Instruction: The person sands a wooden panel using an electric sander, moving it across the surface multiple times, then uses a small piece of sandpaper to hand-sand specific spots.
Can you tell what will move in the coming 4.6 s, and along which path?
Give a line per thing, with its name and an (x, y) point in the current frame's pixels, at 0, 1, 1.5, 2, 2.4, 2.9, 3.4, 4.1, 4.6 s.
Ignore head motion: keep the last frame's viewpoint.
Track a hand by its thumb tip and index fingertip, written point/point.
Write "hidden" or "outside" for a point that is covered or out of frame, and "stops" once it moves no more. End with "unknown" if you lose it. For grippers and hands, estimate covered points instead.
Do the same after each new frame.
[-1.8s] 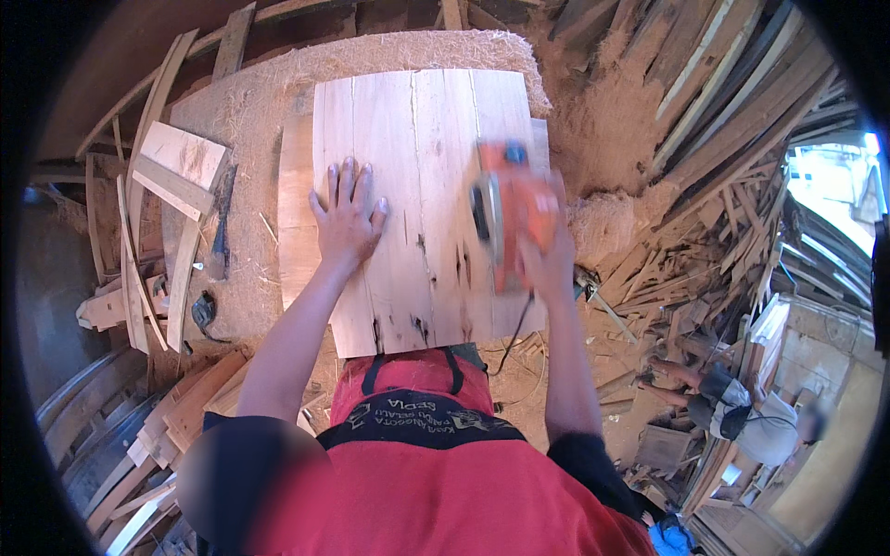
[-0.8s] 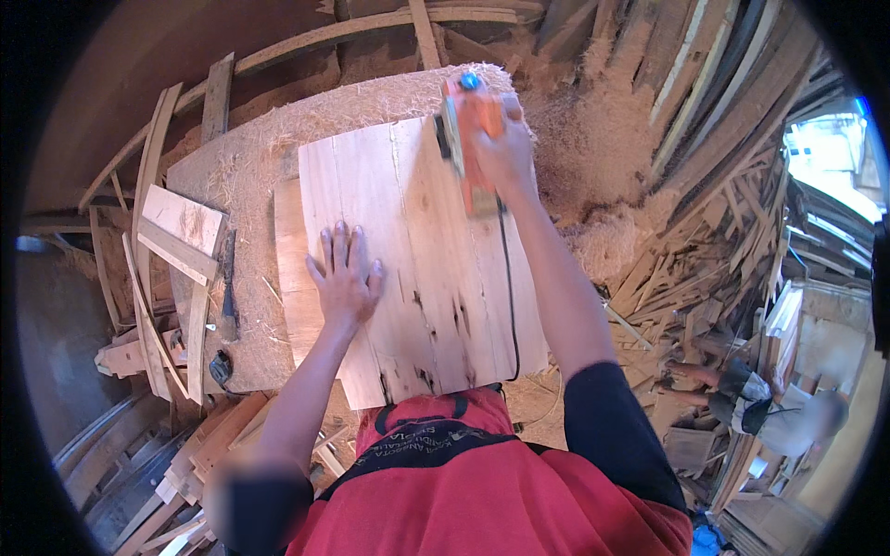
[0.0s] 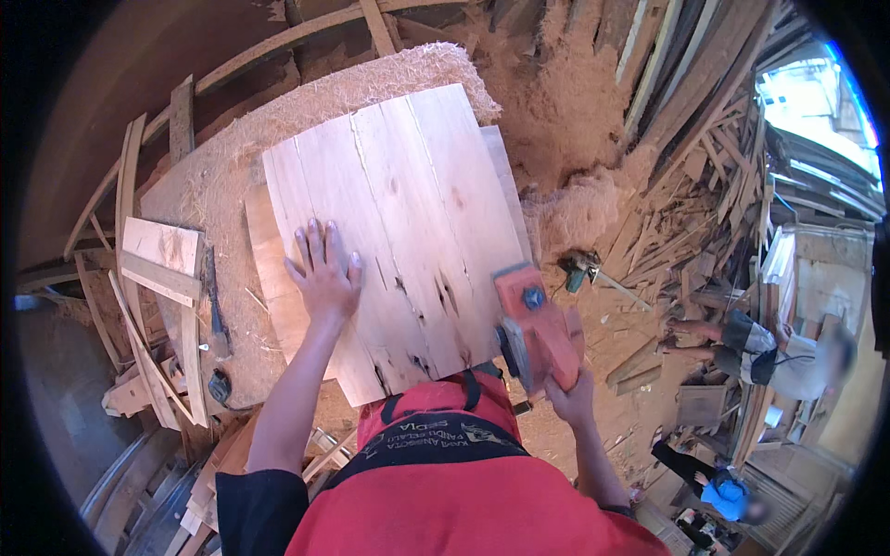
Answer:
orange electric planer/sander: (538, 331) (476, 207) (495, 318) (403, 93) (465, 303) (461, 310) (383, 106) (495, 389) (425, 241)
left hand: (352, 257)/(327, 225) (349, 250)/(327, 221) (321, 251)/(297, 229) stops
right hand: (549, 376)/(552, 374) (487, 215)/(488, 199) (509, 368)/(512, 358) (396, 80)/(406, 81) (477, 344)/(487, 315) (472, 365)/(477, 353) (374, 91)/(385, 90) (498, 438)/(503, 427) (432, 272)/(439, 262)

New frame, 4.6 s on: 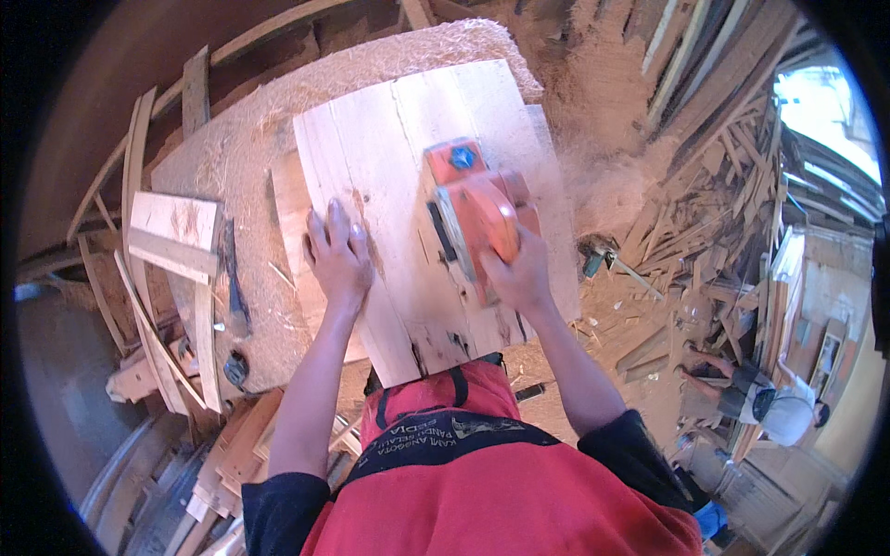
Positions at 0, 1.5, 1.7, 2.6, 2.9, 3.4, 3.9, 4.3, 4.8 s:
orange electric planer/sander: (476, 215) (513, 197) (479, 92) (564, 311) (535, 181) (502, 89) (578, 336) (541, 171) (515, 116)
right hand: (483, 247)/(489, 238) (522, 233)/(527, 220) (474, 87)/(484, 84) (572, 355)/(573, 350) (544, 205)/(549, 193) (500, 82)/(507, 64) (584, 382)/(587, 369) (552, 193)/(555, 182) (518, 108)/(522, 98)

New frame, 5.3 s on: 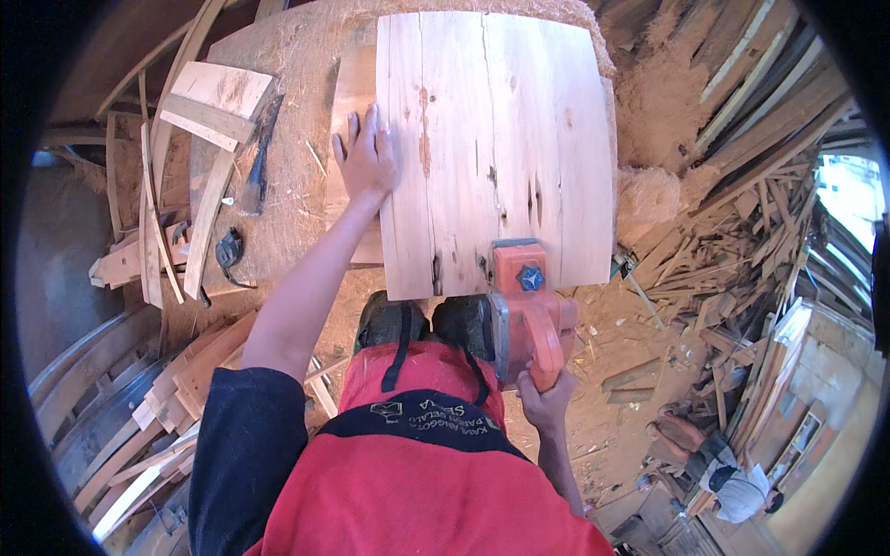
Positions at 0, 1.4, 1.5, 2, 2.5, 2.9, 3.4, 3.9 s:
orange electric planer/sander: (530, 317) (493, 329) (492, 293) (459, 33) (477, 277) (476, 251) (445, 47) (493, 254)
left hand: (385, 129)/(371, 107) (380, 132)/(380, 113) stops
right hand: (521, 373)/(529, 366) (485, 384)/(490, 381) (486, 353)/(492, 350) (462, 19)/(468, 27) (479, 329)/(489, 315) (473, 306)/(480, 300) (449, 36)/(455, 41) (496, 303)/(506, 286)

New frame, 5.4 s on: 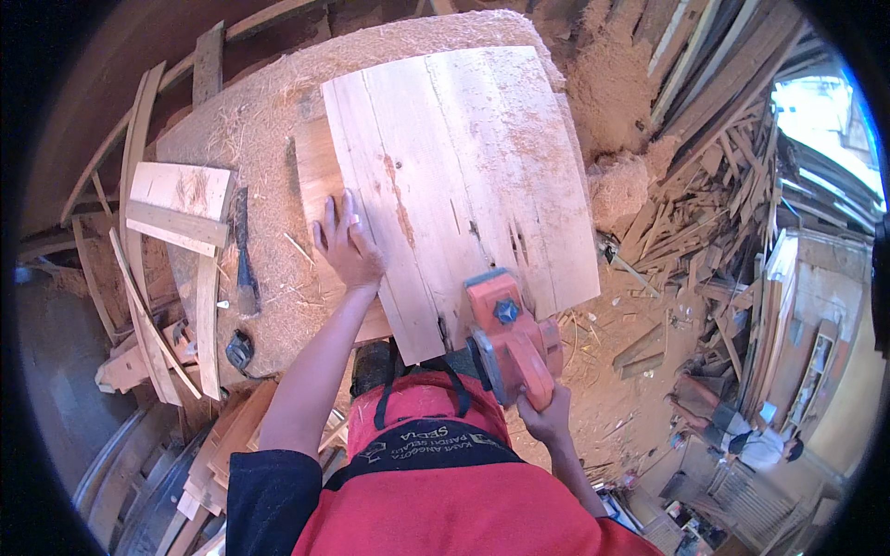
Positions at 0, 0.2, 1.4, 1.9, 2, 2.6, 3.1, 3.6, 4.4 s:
orange electric planer/sander: (513, 345) (488, 249) (474, 336) (396, 140) (387, 98) (486, 349) (454, 257) (392, 75) (443, 370)
left hand: (353, 218)/(347, 193) (354, 224)/(347, 197) (392, 327)/(379, 303) (406, 346)/(393, 321) (404, 345)/(392, 323) (404, 338)/(392, 312) (405, 340)/(393, 313) (408, 344)/(397, 319) (340, 154)/(361, 131)
right hand: (518, 392)/(523, 384) (497, 297)/(499, 286) (483, 389)/(487, 377) (399, 146)/(405, 137) (384, 87)/(394, 84) (495, 397)/(499, 381) (462, 298)/(467, 288) (391, 59)/(400, 60) (445, 421)/(451, 409)

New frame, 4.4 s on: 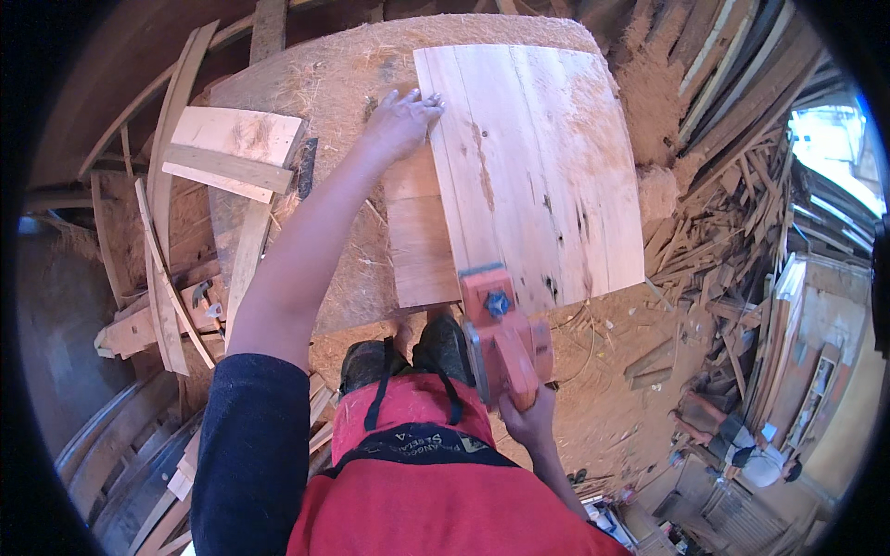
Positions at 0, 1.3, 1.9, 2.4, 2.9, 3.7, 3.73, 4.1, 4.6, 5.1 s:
orange electric planer/sander: (503, 341) (475, 183) (457, 40) (498, 357) (477, 260) (472, 192) (471, 185) (452, 88) (493, 224) (496, 329)
left hand: (420, 120)/(440, 104) (472, 320)/(458, 332) (469, 319)/(454, 329) (427, 138)/(445, 115) (446, 123)/(448, 123) (472, 312)/(466, 321) (471, 311)/(468, 320) (468, 316)/(463, 329) (393, 217)/(396, 215) (440, 124)/(452, 117)
right hand: (501, 394)/(508, 382) (479, 221)/(484, 217) (446, 24)/(460, 36) (495, 408)/(503, 392) (477, 304)/(483, 291) (470, 219)/(476, 217) (470, 213)/(476, 211) (453, 81)/(458, 86) (491, 243)/(506, 214) (491, 384)/(497, 374)

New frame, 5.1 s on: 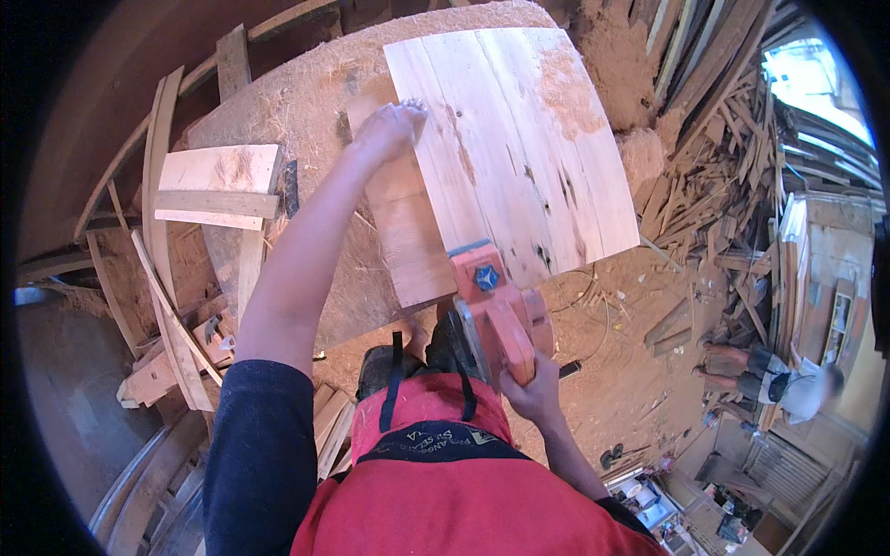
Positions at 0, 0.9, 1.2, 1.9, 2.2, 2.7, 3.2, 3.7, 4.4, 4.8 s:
orange electric planer/sander: (499, 314) (461, 198) (450, 160) (441, 112) (524, 318) (490, 221) (483, 189) (430, 69) (541, 304) (519, 216)
left hand: (410, 125)/(421, 116) (470, 300)/(461, 311) (469, 301)/(465, 311) (425, 273)/(418, 282) (397, 137)/(394, 116) (393, 153)/(397, 125) (466, 302)/(413, 247) (467, 306)/(414, 253) (411, 152)/(400, 137) (414, 149)/(401, 136)
right hand: (503, 369)/(507, 358) (464, 224)/(471, 222) (448, 173)/(458, 176) (438, 111)/(445, 89) (532, 368)/(538, 354) (498, 270)/(504, 262) (485, 223)/(492, 217) (428, 60)/(435, 68) (547, 352)/(551, 339) (529, 261)/(534, 254)

